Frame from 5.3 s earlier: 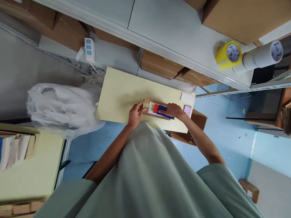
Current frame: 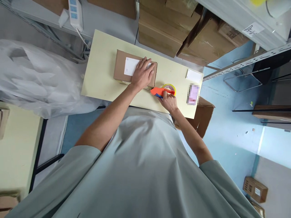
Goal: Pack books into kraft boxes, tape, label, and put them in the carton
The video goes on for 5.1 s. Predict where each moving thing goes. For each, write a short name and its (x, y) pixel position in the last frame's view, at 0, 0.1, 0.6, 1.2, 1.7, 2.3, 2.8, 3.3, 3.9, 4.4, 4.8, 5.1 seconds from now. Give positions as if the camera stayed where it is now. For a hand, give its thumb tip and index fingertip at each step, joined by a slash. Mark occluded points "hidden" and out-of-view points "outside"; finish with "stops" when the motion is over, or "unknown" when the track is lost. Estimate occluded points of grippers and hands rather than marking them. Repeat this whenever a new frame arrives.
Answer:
small kraft box: (135, 69) (135, 69) (138, 73) (137, 74) (144, 73) (148, 67) (148, 67) (147, 71) (144, 72) (144, 76) stops
orange and blue tape dispenser: (163, 92) (163, 92) (154, 100) (169, 81) (158, 94) (154, 90) (177, 83) (167, 92) (159, 95) (180, 88) (175, 83) (174, 75)
left hand: (156, 72)/(156, 65) (156, 72)/(156, 65) (155, 79)/(162, 78) (153, 80)/(159, 79) (157, 82)/(158, 77) (164, 75)/(167, 71) (163, 76)/(167, 71) (162, 86)/(163, 85) (160, 83)/(161, 79) (157, 90)/(160, 87) (156, 93)/(160, 90) (156, 94)/(161, 91)
right hand: (158, 96)/(163, 92) (158, 96)/(163, 92) (149, 104)/(154, 101) (167, 85)/(169, 82) (160, 96)/(157, 94) (153, 91)/(150, 91) (175, 86)/(176, 84) (169, 94)/(165, 91) (162, 99)/(157, 97) (182, 91)/(180, 89) (175, 86)/(174, 84) (172, 77)/(170, 78)

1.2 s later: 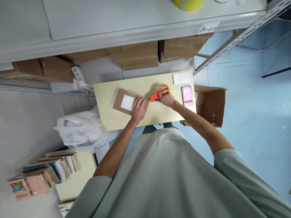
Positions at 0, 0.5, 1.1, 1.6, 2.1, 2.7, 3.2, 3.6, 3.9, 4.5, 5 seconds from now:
small kraft box: (130, 104) (134, 101) (136, 94) (136, 94) (136, 98) (135, 99) (136, 102) (136, 103) (137, 103) (133, 107) (133, 107)
orange and blue tape dispenser: (160, 94) (154, 109) (149, 108) (168, 91) (161, 104) (156, 109) (173, 95) (166, 92) (161, 88) (151, 58) outside
left hand: (144, 104)/(148, 99) (145, 107)/(146, 99) (151, 94)/(153, 88) (151, 95)/(153, 88) (152, 106)/(154, 102) (151, 102)/(151, 97) (150, 109)/(153, 104) (151, 111)/(154, 106) (151, 112)/(155, 107) (144, 80)/(145, 68) (104, 45)/(110, 42)
right hand: (159, 99)/(160, 93) (156, 111)/(154, 109) (148, 110)/(147, 110) (167, 95)/(168, 92) (164, 106)/(160, 103) (158, 112)/(155, 111) (175, 98)/(173, 95) (166, 97)/(166, 94) (159, 92)/(159, 91) (144, 67)/(157, 60) (121, 5)/outside

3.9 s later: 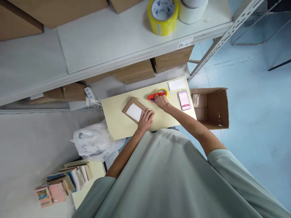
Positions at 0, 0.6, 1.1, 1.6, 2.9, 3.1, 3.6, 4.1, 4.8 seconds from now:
small kraft box: (137, 112) (132, 116) (132, 116) (137, 113) (151, 112) (152, 113) (152, 114) (153, 119) (148, 109)
orange and blue tape dispenser: (158, 96) (139, 75) (114, 37) stops
left hand: (151, 119)/(154, 114) (135, 93)/(136, 84) (98, 75)/(102, 72) (127, 99)/(130, 95) (141, 115)/(139, 114) (144, 113)/(142, 116) (140, 116)/(142, 120) (142, 121)/(145, 118) (139, 121)/(140, 118)
right hand: (156, 100)/(157, 99) (134, 83)/(145, 75) (111, 42)/(115, 31) (154, 102)/(157, 103) (167, 106)/(166, 106) (158, 108)/(167, 104) (166, 109)/(166, 113) (165, 116)/(167, 116) (165, 117)/(163, 112)

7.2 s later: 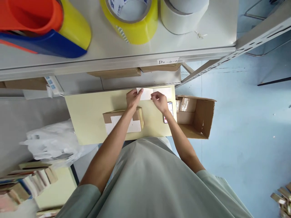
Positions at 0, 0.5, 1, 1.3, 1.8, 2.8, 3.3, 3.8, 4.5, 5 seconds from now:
white shipping label: (145, 94) (145, 94) (145, 94) (144, 96) (124, 126) (67, 172) (24, 185) outside outside outside
right hand: (150, 93)/(150, 97) (153, 87)/(154, 96) (152, 87)/(154, 95) (152, 87)/(154, 94) (143, 92)/(145, 104) (70, 178)/(100, 172) (25, 191)/(63, 180) outside/(17, 205) outside/(11, 200) outside

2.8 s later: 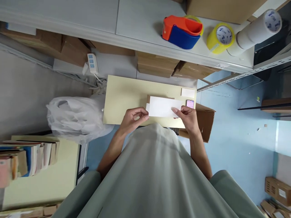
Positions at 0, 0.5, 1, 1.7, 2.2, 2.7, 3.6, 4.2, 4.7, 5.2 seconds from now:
white shipping label: (164, 107) (137, 109) (120, 123) (116, 121) (104, 114) (103, 115) (111, 111) (138, 103) (143, 107) (163, 111)
left hand: (149, 117)/(147, 119) (119, 119)/(118, 123) (102, 115)/(106, 116) (94, 115)/(95, 120) (100, 113)/(101, 117) (103, 116)/(103, 120) (99, 113)/(100, 116) unknown
right hand: (172, 109)/(177, 116) (143, 110)/(152, 117) (123, 118)/(131, 120) (118, 117)/(126, 117) (110, 116)/(109, 112) (99, 116)/(106, 118) (118, 111)/(121, 115) (143, 106)/(145, 110) (150, 108)/(152, 112) (170, 108)/(168, 112)

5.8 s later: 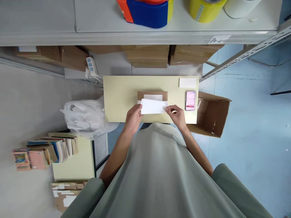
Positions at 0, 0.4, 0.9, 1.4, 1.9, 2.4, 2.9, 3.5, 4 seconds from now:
left hand: (142, 105)/(142, 107) (143, 108)/(142, 110) (146, 104)/(144, 106) (144, 100)/(145, 101) (144, 100)/(145, 101) (143, 100)/(143, 101) (157, 107)/(154, 96) (152, 112)/(147, 98) (149, 111)/(147, 99)
right hand: (165, 108)/(166, 110) (165, 109)/(166, 112) (162, 104)/(164, 109) (163, 101)/(162, 104) (163, 100)/(163, 104) (163, 100)/(164, 103) (153, 107)/(154, 97) (155, 111)/(157, 100) (152, 109)/(155, 98)

